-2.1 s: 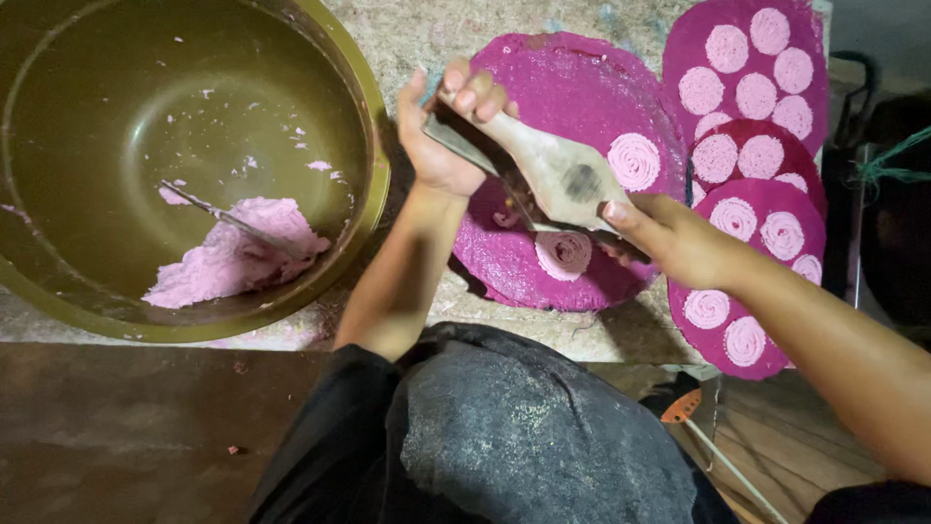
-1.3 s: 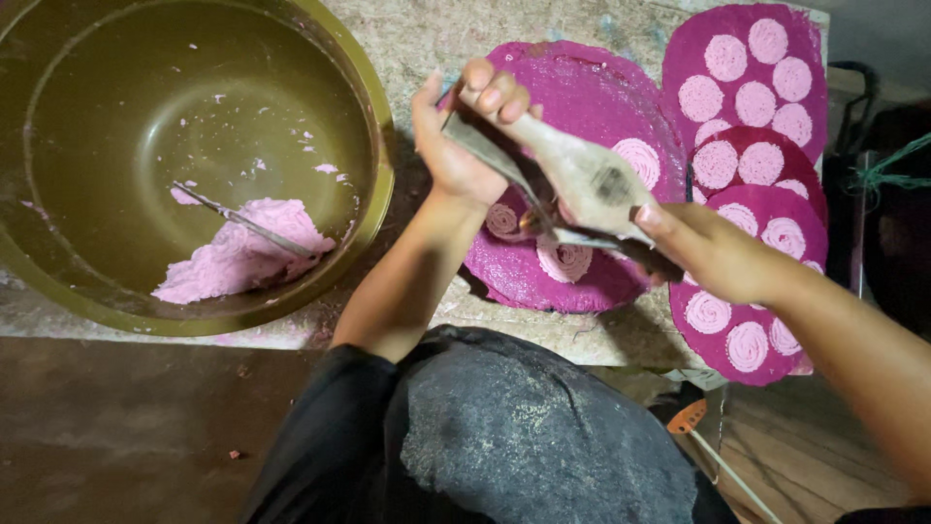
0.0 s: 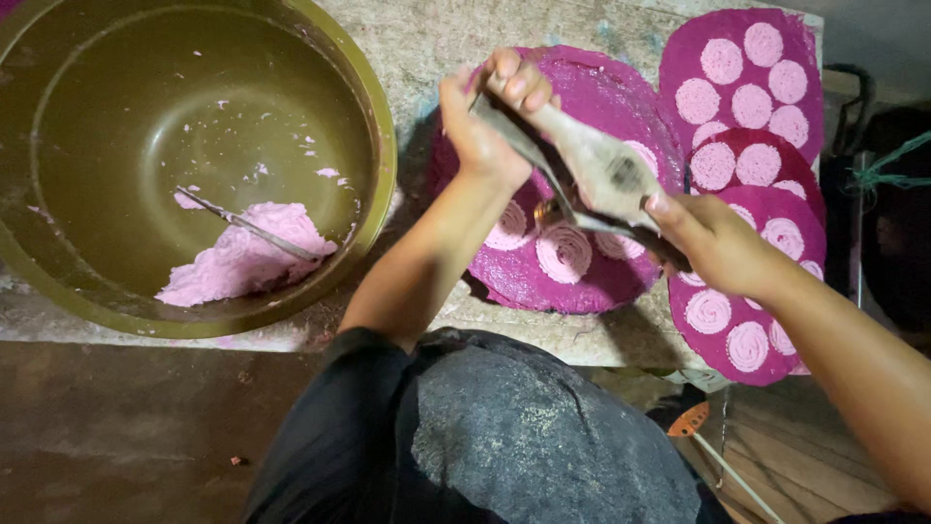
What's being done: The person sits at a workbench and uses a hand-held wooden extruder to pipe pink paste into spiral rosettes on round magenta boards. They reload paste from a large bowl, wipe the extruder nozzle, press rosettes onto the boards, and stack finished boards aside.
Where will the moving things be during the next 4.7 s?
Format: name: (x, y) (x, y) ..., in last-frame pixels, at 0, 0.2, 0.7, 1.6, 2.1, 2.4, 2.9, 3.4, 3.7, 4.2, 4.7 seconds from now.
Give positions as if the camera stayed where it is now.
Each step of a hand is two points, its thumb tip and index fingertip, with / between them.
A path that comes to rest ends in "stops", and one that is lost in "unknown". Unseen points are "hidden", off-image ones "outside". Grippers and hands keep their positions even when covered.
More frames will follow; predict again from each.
wooden hand extruder: (599, 178) (601, 156) (597, 130) (709, 172) (753, 222) (743, 232) (752, 254) (751, 247) (707, 212) (630, 172) (616, 151)
left hand: (465, 58)/(500, 75) (469, 3)/(518, 27) (522, 128)/(552, 94) (522, 151)/(518, 143) (458, 217)/(459, 202) (452, 211)/(448, 196) (471, 199)/(478, 163) (252, 194)/(250, 194) (397, 171)/(407, 122) (519, 20)/(558, 61) (501, 11)/(542, 53)
right hand: (655, 200)/(654, 250) (650, 189)/(643, 223) (644, 157)/(621, 189) (743, 231)/(671, 209) (783, 287)/(697, 253) (768, 298)/(690, 259) (777, 313)/(701, 276) (775, 309)/(699, 267) (751, 263)/(672, 243) (674, 194)/(664, 250) (658, 179)/(650, 205)

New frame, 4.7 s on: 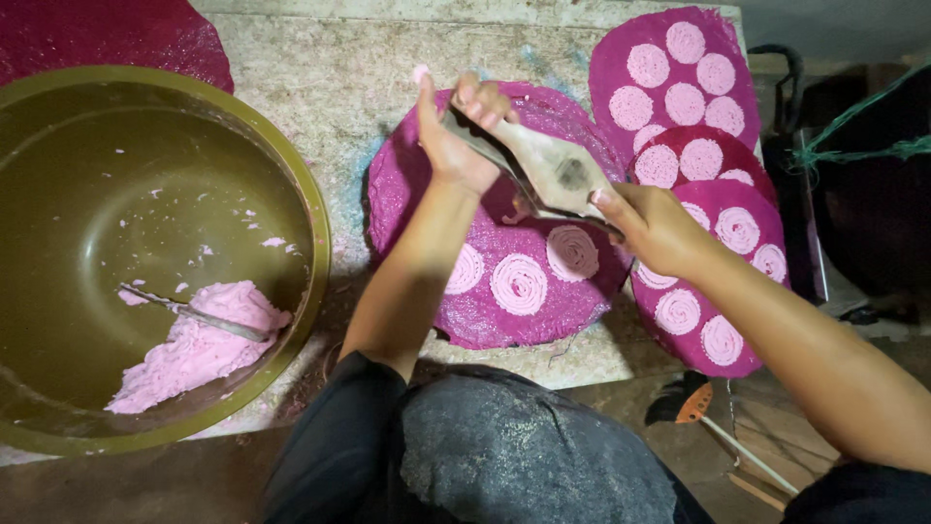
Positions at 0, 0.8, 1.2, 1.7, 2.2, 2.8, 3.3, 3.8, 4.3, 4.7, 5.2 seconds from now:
wooden hand extruder: (556, 175) (578, 174) (557, 183) (535, 167) (577, 147) (566, 120) (508, 148) (546, 215) (574, 209) (601, 199) (690, 257)
left hand: (417, 61)/(463, 96) (429, 61)/(480, 93) (408, 67)/(463, 99) (383, 44)/(438, 79) (440, 12)/(493, 52) outside/(478, 14) (347, 17)/(405, 54) (428, 90)/(470, 123) (489, 69)/(524, 109) (522, 40)/(581, 79) (480, 260)/(487, 226)
right hand: (601, 194)/(603, 217) (627, 188)/(634, 237) (606, 201)/(615, 251) (577, 187)/(567, 204) (618, 165)/(615, 176) (605, 141)/(606, 161) (545, 166)/(535, 171) (586, 232)/(580, 262) (602, 225)/(593, 240) (631, 222)/(620, 245) (723, 320)/(662, 285)

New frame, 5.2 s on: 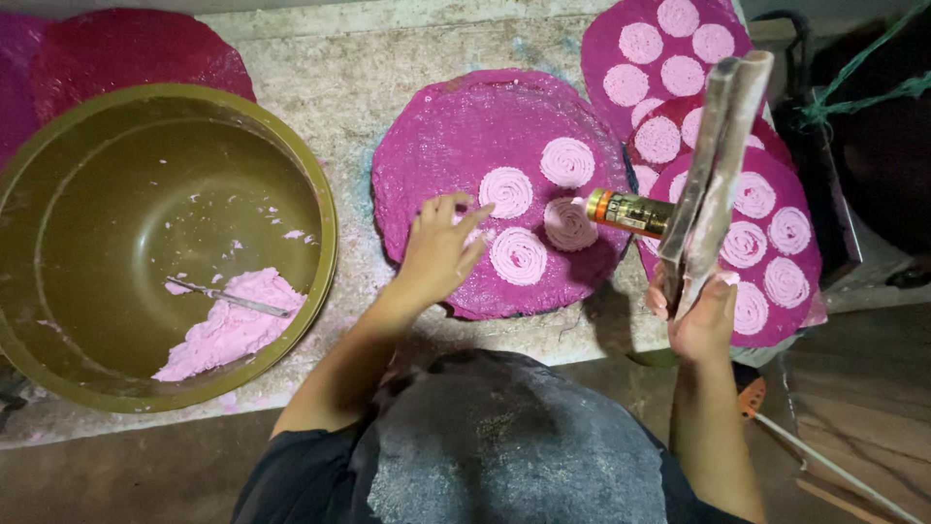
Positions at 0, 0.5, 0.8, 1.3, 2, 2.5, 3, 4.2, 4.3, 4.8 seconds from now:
wooden hand extruder: (695, 221) (704, 260) (467, 314) (362, 349) (367, 332) (369, 329) (270, 353) (242, 195) (295, 176) (262, 412)
left hand: (486, 243)/(491, 210) (509, 239)/(512, 200) (490, 316)/(501, 273) (389, 325)/(384, 312) (397, 312)/(391, 305) (404, 309)/(397, 302) (327, 331)/(322, 329) (280, 307)/(230, 243) (267, 317)/(218, 235) (270, 371)/(233, 299)
right hand: (733, 280)/(671, 255) (721, 316)/(672, 302) (531, 326)/(516, 308) (517, 218)/(513, 207) (528, 226)/(525, 217) (512, 223)/(524, 204) (501, 194)/(490, 185) (320, 233)/(328, 226) (362, 231)/(361, 226) (254, 441)/(233, 375)

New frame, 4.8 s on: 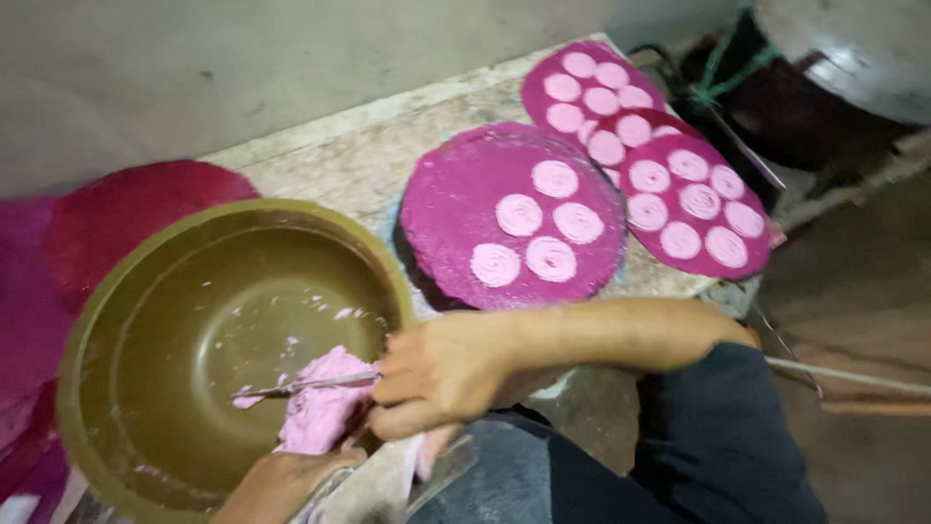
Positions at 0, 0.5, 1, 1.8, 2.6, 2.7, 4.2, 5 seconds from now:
wooden hand extruder: (381, 488) (344, 468) (229, 451) (251, 442) (241, 445) (238, 446) (248, 389) (174, 391)
metal spatula knife: (308, 384) (308, 384) (308, 384) (321, 409) (386, 386) (371, 410) (295, 387) (247, 387)
left hand: (350, 465)/(291, 404) (330, 455)/(287, 410) (267, 516)/(228, 489) (295, 433)/(264, 427) (283, 415)/(229, 429) (276, 415)/(222, 432) (276, 382)/(228, 350) (210, 377)/(137, 372)
right hand: (424, 480)/(381, 427) (478, 475)/(481, 446) (348, 312)/(318, 301) (367, 390)/(335, 414) (437, 375)/(384, 364) (428, 386)/(379, 383) (410, 322)/(383, 319) (342, 380)/(295, 360)

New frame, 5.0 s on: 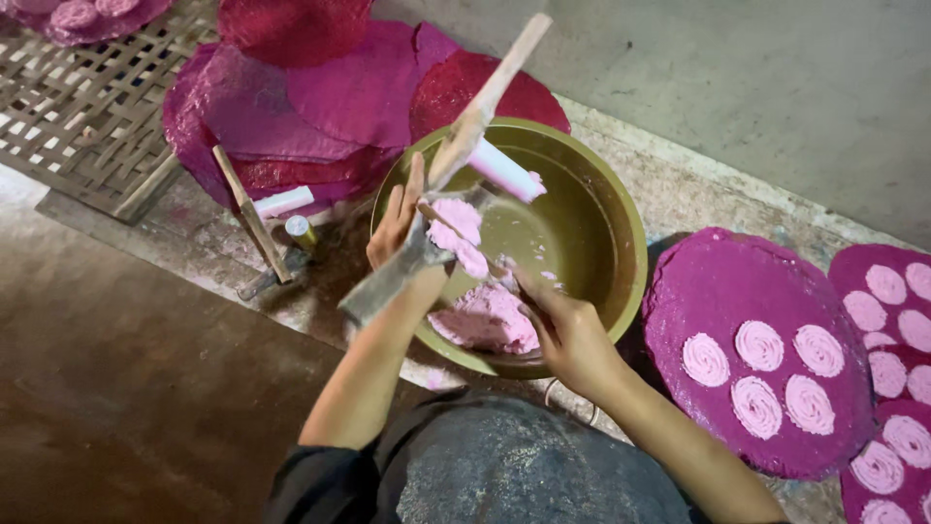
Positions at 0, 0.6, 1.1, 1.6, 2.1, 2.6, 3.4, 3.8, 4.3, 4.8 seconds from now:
wooden hand extruder: (433, 215) (399, 178) (609, 312) (696, 456) (802, 445) (873, 504) (816, 440) (760, 383) (790, 385) (795, 385)
round magenta board: (756, 349) (756, 349) (756, 349) (756, 349) (756, 349) (690, 330) (748, 344) stops
metal spatula knife: (483, 256) (502, 287) (461, 308) stops
left hand: (454, 228)/(433, 185) (403, 187)/(375, 148) (562, 360)/(581, 328) (657, 467)/(690, 428) (730, 381)/(747, 322) (625, 286)/(616, 269) (746, 299)/(813, 296) (689, 265)/(704, 271) (698, 255)/(718, 266) (694, 255)/(716, 266)
right hand: (522, 313)/(511, 270) (530, 316)/(518, 288) (712, 268)/(660, 193) (737, 495)/(773, 442) outside/(761, 474) (771, 523)/(793, 490) (855, 478)/(764, 484) (806, 428)/(763, 477) (845, 431)/(799, 486) (850, 432)/(806, 491)

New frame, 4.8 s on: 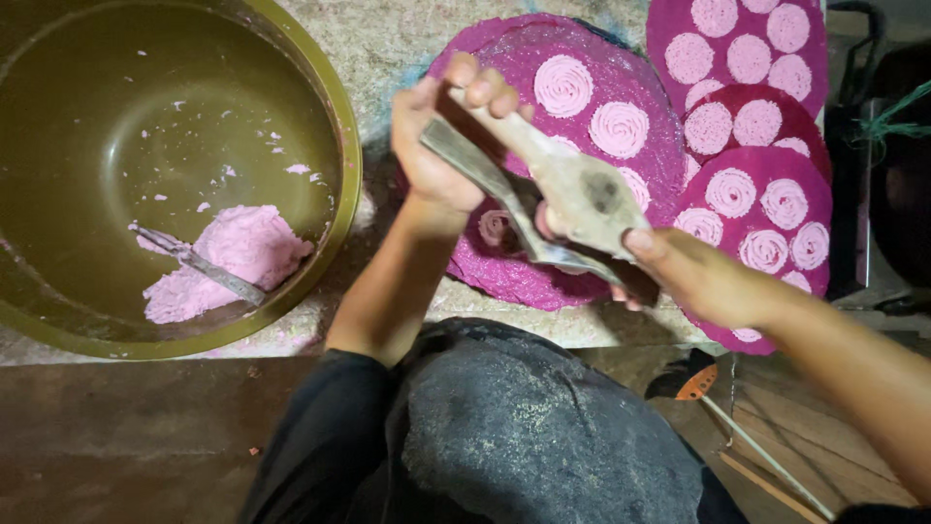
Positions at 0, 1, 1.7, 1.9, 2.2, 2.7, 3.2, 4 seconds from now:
wooden hand extruder: (579, 204) (550, 179) (619, 198) (621, 184) (624, 157) (674, 191) (700, 196) (575, 201)
left hand: (425, 85)/(455, 89) (401, 49)/(437, 54) (500, 70)/(561, 70) (539, 185)/(570, 159) (522, 180)/(536, 148) (479, 205)/(493, 188) (484, 201)/(510, 170) (448, 120)/(459, 65)
right hand: (640, 232)/(624, 292) (603, 211)/(596, 264) (677, 237)/(650, 273) (668, 223)/(645, 264) (668, 198)/(633, 235) (730, 249)/(650, 240) (751, 254)/(670, 234) (640, 222)/(602, 265)

